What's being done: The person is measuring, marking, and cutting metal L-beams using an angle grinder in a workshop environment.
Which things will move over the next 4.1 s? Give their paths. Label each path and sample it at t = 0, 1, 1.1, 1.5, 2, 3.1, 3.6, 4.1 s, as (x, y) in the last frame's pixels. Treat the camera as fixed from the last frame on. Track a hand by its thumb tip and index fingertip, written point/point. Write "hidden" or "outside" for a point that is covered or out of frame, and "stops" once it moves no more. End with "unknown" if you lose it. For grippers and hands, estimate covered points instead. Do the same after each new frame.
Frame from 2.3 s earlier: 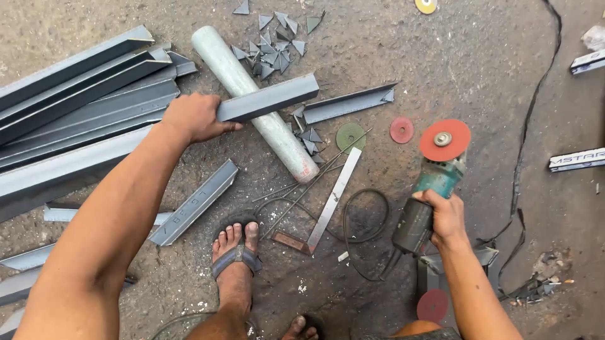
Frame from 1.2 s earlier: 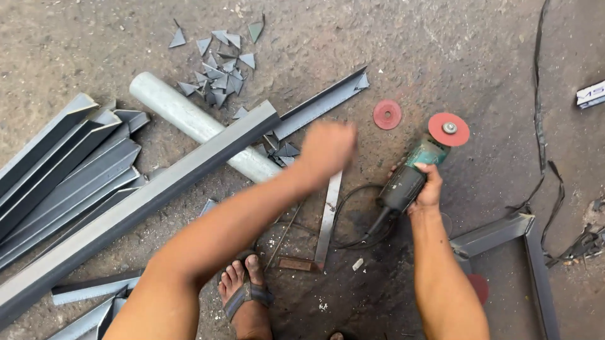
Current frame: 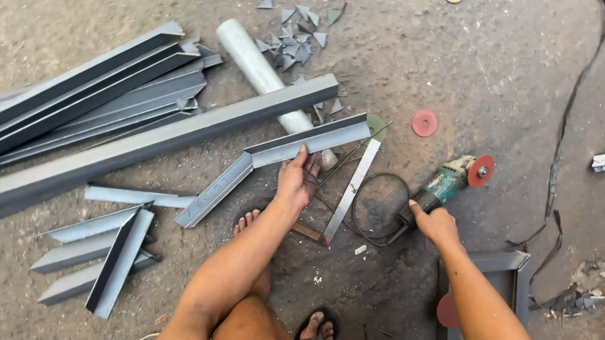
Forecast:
short steel L-beam piece: (307, 143) (301, 146) (300, 154) (300, 146) (310, 157) (327, 147) (326, 140) (327, 139)
steel try square with brown handle: (347, 199) (346, 220) (321, 247) (391, 188) (340, 176) (335, 172) (335, 164) (337, 166)
left hand: (305, 145)/(299, 153) (308, 159)/(301, 134) (308, 164)/(302, 141) (304, 146)/(306, 138) (323, 163)/(312, 143) (323, 160)/(342, 133) (326, 162)/(335, 122) (325, 161)/(337, 124)
right hand: (407, 204)/(431, 218) (329, 253)/(326, 242) (327, 251)/(330, 246) (390, 167)/(386, 161) (348, 146)/(350, 148) (345, 148)/(347, 150) (343, 141)/(338, 144) (343, 141)/(343, 138)

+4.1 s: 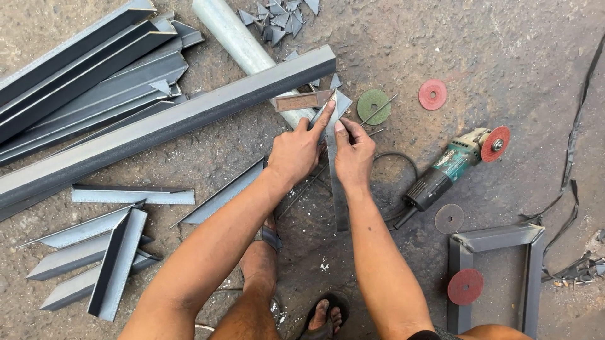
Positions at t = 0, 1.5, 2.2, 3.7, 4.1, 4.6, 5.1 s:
small white chalk piece: hidden hidden hidden (359, 232) (357, 164) (312, 91) (304, 94)
left hand: (320, 147)/(331, 104) (316, 147)/(330, 102) (315, 146)/(330, 103) (321, 146)/(328, 101) (319, 145)/(329, 103) (310, 143)/(327, 102) (307, 142)/(325, 103)
right hand: (339, 123)/(338, 120) (333, 126)/(341, 117) (334, 125)/(341, 118) (372, 245)/(369, 239) (384, 175)/(375, 162) (345, 94)/(344, 87) (339, 99)/(337, 95)

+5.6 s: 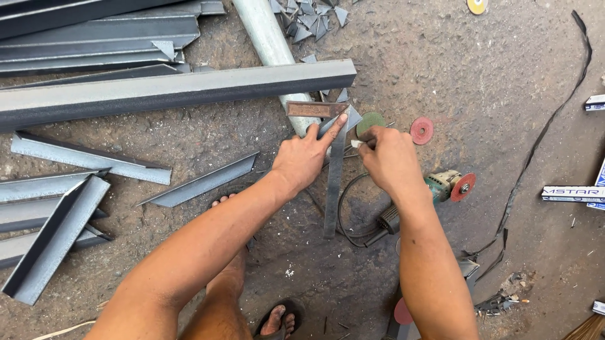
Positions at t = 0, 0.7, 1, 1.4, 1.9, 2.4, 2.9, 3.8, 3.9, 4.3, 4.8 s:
steel try square with brown handle: (336, 161) (362, 156) (351, 156) (340, 154) (333, 159) (331, 161) (325, 159) (344, 166) (349, 175) (349, 175) (335, 168)
small white chalk piece: (356, 144) (363, 117) (359, 111) (359, 111) (355, 110) (352, 143) (355, 107) hidden hidden hidden hidden
left hand: (314, 150)/(344, 115) (321, 153)/(346, 118) (317, 151)/(345, 117) (315, 150)/(345, 117) (314, 149)/(345, 116) (315, 149)/(343, 115) (314, 149)/(343, 117) (320, 158)/(339, 120) (319, 165)/(326, 122) (300, 172)/(294, 128) (314, 170)/(327, 161)
right hand: (364, 147)/(359, 141) (373, 125)/(371, 118) (365, 119)/(364, 111) (366, 117)/(363, 110) (362, 116)/(360, 109) (355, 150)/(352, 145) (360, 115)/(358, 108) (335, 164)/(335, 169) (372, 160)/(367, 171) (357, 171)/(363, 171) (404, 191)/(420, 205)

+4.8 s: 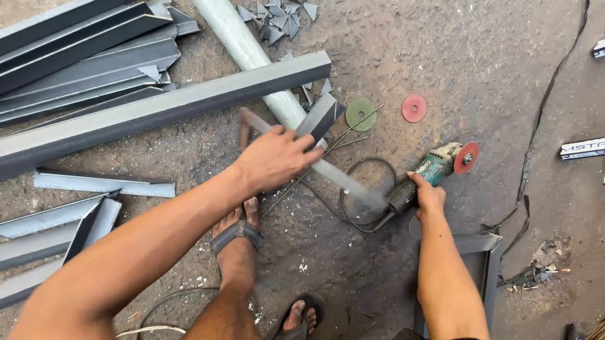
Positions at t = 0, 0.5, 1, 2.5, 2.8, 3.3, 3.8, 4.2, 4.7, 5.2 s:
teal angle grinder with red disc: (430, 173) (423, 162) (417, 161) (375, 165) (365, 167) (361, 165) (361, 163) (362, 165) (362, 162) (361, 158)
short steel L-beam piece: (306, 131) (296, 151) (296, 151) (299, 134) stops
steel try square with brown handle: (307, 155) (180, 194) stops
left hand: (301, 163)/(312, 153) (328, 229)/(320, 177) (374, 247)/(372, 175) (303, 171)/(287, 148) (304, 172)/(287, 145) (303, 171)/(286, 141) stops
right hand: (401, 171)/(422, 183) (396, 176)/(411, 172) (391, 178)/(396, 156) (367, 184)/(382, 166) (361, 186)/(376, 170) (356, 184)/(371, 167) (356, 186)/(370, 168) (357, 188)/(369, 167) (358, 183)/(370, 164) (358, 181)/(372, 163)

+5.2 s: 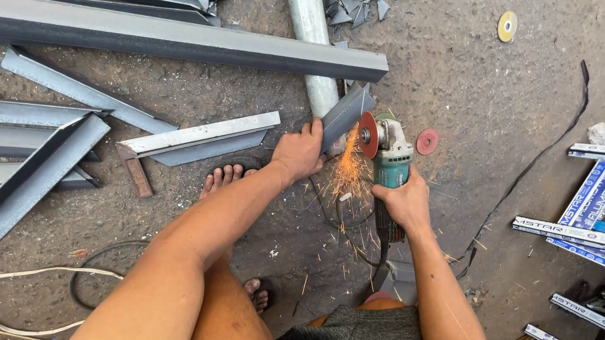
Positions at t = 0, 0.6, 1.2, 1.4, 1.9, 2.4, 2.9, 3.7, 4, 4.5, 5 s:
teal angle grinder with red disc: (391, 172) (393, 168) (394, 166) (393, 165) (395, 161) (396, 158) (395, 153) (396, 146) (396, 145) (392, 167) (393, 157)
right hand: (374, 191)/(391, 178) (375, 188)/(391, 175) (377, 185)/(393, 172) (377, 185)/(393, 170) (377, 180)/(393, 167) (375, 179)/(392, 164) (375, 173)/(393, 156) (373, 166)/(393, 149) (373, 166)/(393, 149) (372, 187)/(392, 172) (367, 177)/(391, 160)

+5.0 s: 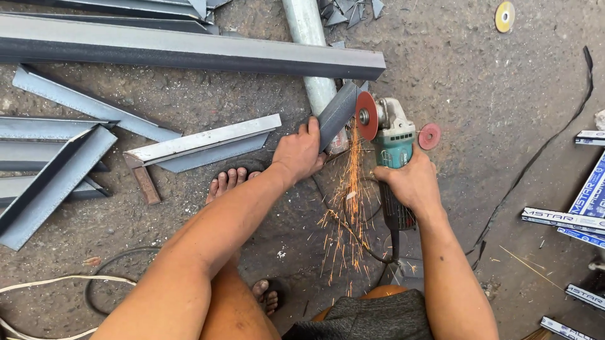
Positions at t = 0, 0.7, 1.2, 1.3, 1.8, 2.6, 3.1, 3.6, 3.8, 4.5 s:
teal angle grinder with red disc: (395, 153) (393, 154) (393, 155) (393, 155) (393, 144) (396, 139) (400, 155) (402, 147) (398, 151) (395, 152)
right hand: (370, 175)/(394, 156) (371, 178)/(391, 158) (369, 178)/(390, 159) (369, 178)/(389, 160) (371, 169)/(390, 150) (371, 163)/(393, 143) (380, 177)/(401, 155) (382, 174)/(398, 152) (380, 173)/(398, 153) (373, 175)/(391, 157)

